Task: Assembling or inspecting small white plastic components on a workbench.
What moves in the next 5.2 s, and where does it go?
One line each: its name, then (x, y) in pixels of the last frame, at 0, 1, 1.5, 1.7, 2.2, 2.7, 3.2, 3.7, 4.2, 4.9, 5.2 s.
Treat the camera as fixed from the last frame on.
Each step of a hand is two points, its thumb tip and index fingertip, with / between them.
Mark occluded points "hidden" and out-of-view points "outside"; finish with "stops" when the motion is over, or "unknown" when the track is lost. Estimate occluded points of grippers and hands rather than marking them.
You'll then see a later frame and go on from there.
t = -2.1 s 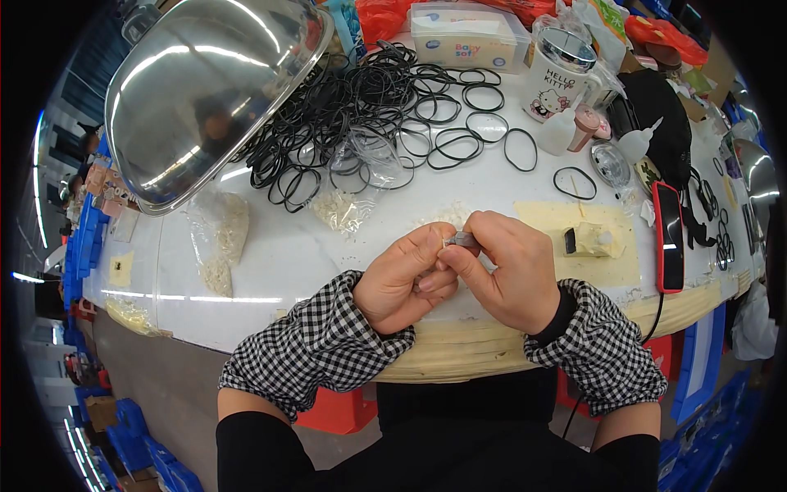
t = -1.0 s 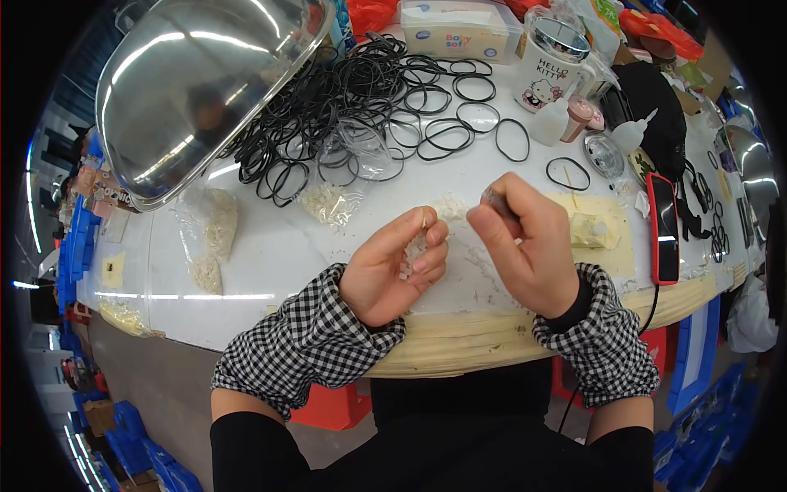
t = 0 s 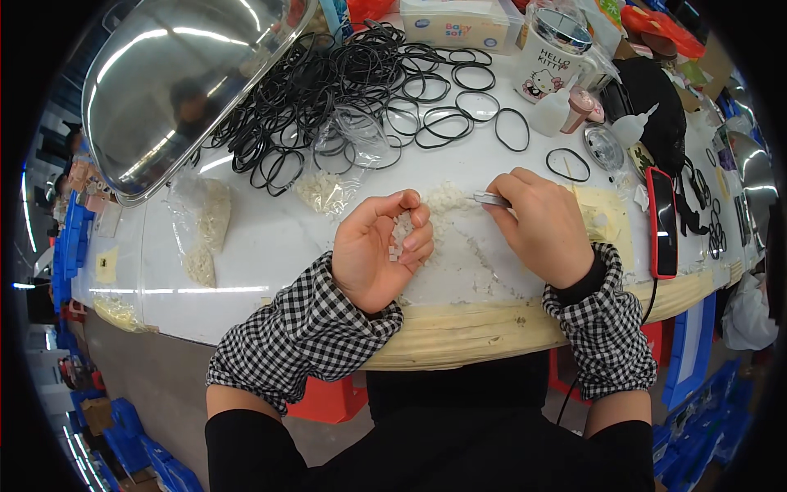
metal tweezers: (493, 199) (479, 219) (494, 229) (489, 242) (463, 210) (459, 215) (459, 220) stops
handful of small white plastic parts: (400, 235) hidden hidden hidden (408, 262) (408, 266) stops
left hand: (394, 196)/(413, 202) (433, 214)/(449, 221) (430, 209)/(447, 221) (430, 207)/(449, 214) (427, 211)/(464, 213) (429, 205)/(447, 226) (429, 219)/(448, 224) (429, 217)/(452, 227) (428, 210)/(451, 235) stops
right hand: (498, 207)/(506, 200) (472, 223)/(463, 205) (472, 226)/(451, 203) (473, 224)/(448, 203) (440, 232)/(472, 217) (438, 233)/(468, 223) (437, 235)/(467, 231) (439, 239)/(467, 231) (439, 242)/(469, 230) unknown

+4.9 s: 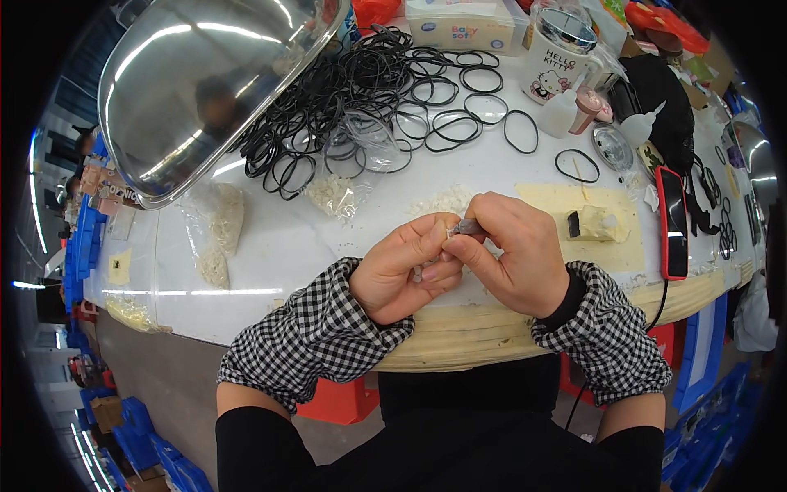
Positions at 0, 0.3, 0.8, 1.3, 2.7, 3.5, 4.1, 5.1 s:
metal tweezers: (468, 227) (467, 227) (466, 227) (487, 213) (482, 222) (470, 216) (466, 222) (469, 229)
handful of small white plastic parts: (417, 274) (417, 274) (418, 275) (420, 261) (423, 255) (416, 263) hidden hidden
left hand: (438, 214)/(461, 236) (438, 213)/(460, 238) (437, 214)/(457, 240) (431, 217)/(451, 229) (429, 216)/(458, 225) (421, 208)/(447, 223) (426, 215)/(447, 226) (433, 217)/(450, 240)

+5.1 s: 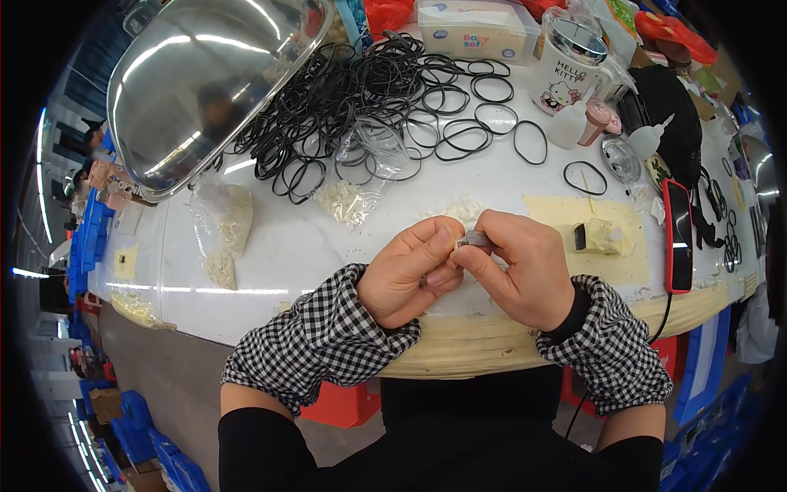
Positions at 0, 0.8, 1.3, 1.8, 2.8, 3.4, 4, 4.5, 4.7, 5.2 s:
metal tweezers: (477, 240) (472, 240) (471, 243) (513, 220) (498, 223) (484, 224) (499, 229) (483, 226) (482, 231) (481, 234)
left hand: (442, 227)/(459, 250) (437, 222)/(455, 242) (437, 219)/(454, 245) (436, 209)/(436, 235) (413, 204)/(431, 203) (419, 202)/(433, 208) (453, 222)/(465, 237) (448, 222)/(465, 240) stops
right hand: (455, 255)/(489, 254) (453, 254)/(485, 259) (452, 255)/(482, 261) (483, 221)/(491, 230) (495, 229)/(497, 221) (494, 227)/(496, 217) (472, 230)/(481, 222) (462, 244)/(494, 238) (461, 247)/(494, 242) (461, 249)/(494, 247)

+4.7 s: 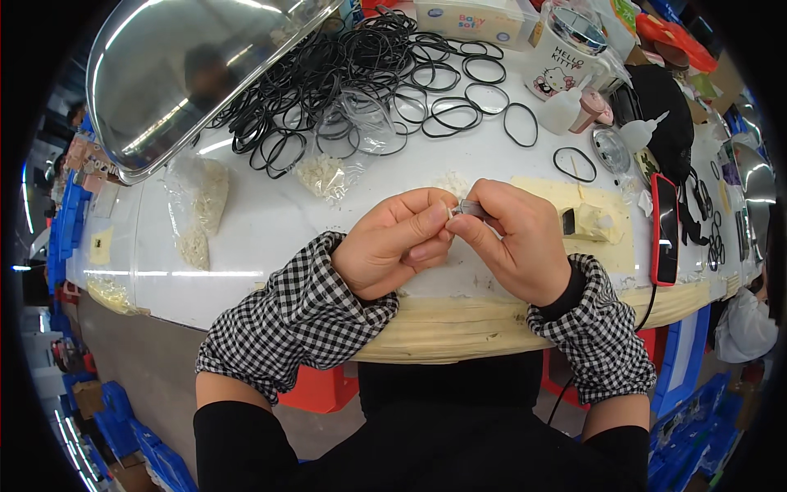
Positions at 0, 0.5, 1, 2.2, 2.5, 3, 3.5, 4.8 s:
metal tweezers: (471, 209) (470, 212) (466, 213) (477, 222) (467, 220) (516, 208) (510, 219) (465, 228)
handful of small white plastic parts: hidden hidden hidden (403, 218) (403, 220) (410, 244) hidden (388, 214)
left hand: (437, 200)/(456, 219) (436, 203)/(455, 220) (436, 208)/(455, 219) (398, 186)/(416, 191) (414, 183)/(428, 195) (436, 196)/(457, 205) (434, 198)/(453, 212) (399, 166)/(418, 176)
right hand: (448, 224)/(483, 221) (449, 227)/(482, 227) (447, 229)/(477, 227) (476, 237)/(488, 227) (473, 226)/(481, 216) (473, 206)/(474, 189) (483, 213)/(472, 180) (474, 234)/(478, 221)

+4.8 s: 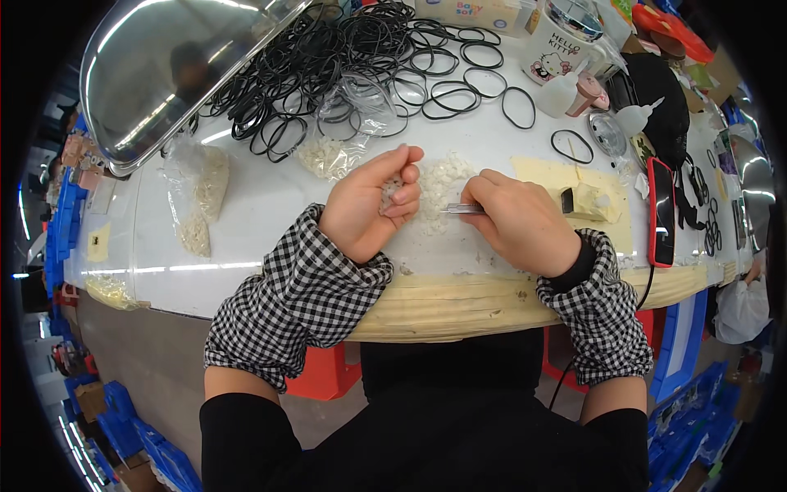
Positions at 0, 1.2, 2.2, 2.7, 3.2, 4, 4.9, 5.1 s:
metal tweezers: (465, 208) (488, 222) (468, 186) (469, 187) (468, 196) (493, 179) (468, 182) (470, 181)
handful of small white plastic parts: (389, 194) hidden hidden hidden hidden hidden (419, 225) (420, 224)
left hand: (399, 147)/(418, 157) (437, 176)/(452, 194) (432, 180)/(445, 188) (434, 182)/(447, 191) (434, 179)/(448, 194) (434, 175)/(450, 182) (432, 175)/(452, 198) (434, 175)/(453, 200)
right hand: (473, 214)/(478, 201) (463, 195)/(451, 163) (444, 197)/(479, 197) (445, 202)/(476, 197) (448, 210)/(472, 207) (471, 192)/(481, 178) (449, 197)/(487, 186) (450, 197)/(488, 187)

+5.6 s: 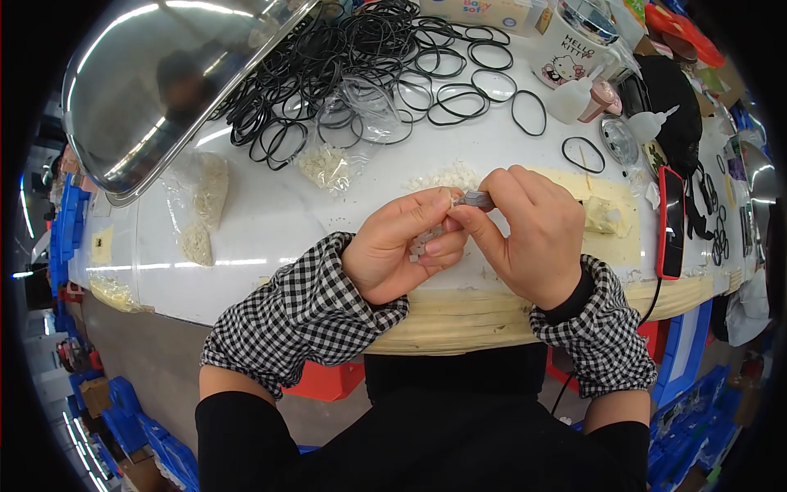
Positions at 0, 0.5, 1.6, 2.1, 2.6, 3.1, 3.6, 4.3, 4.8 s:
metal tweezers: (477, 198) (505, 212) (503, 200) (482, 191) (474, 200) (471, 209) (517, 192) (482, 209) (517, 194)
handful of small white plastic parts: (422, 242) (416, 222) hidden (411, 241) (412, 241) (413, 242) stops
left hand: (439, 191)/(467, 209) (411, 184)/(430, 192) (442, 192)/(458, 199) (434, 182)/(449, 204) (436, 190)/(455, 206) (434, 196)/(457, 208) (439, 187)/(450, 209) (445, 203)/(464, 221) (440, 190)/(454, 217)
right hand: (456, 211)/(496, 205) (506, 225)/(519, 218) (483, 206)/(473, 187) (457, 212)/(486, 201) (450, 215)/(484, 209) (452, 223)/(482, 226) (494, 224)/(526, 206) (458, 228)/(499, 216) (487, 215)/(518, 207)

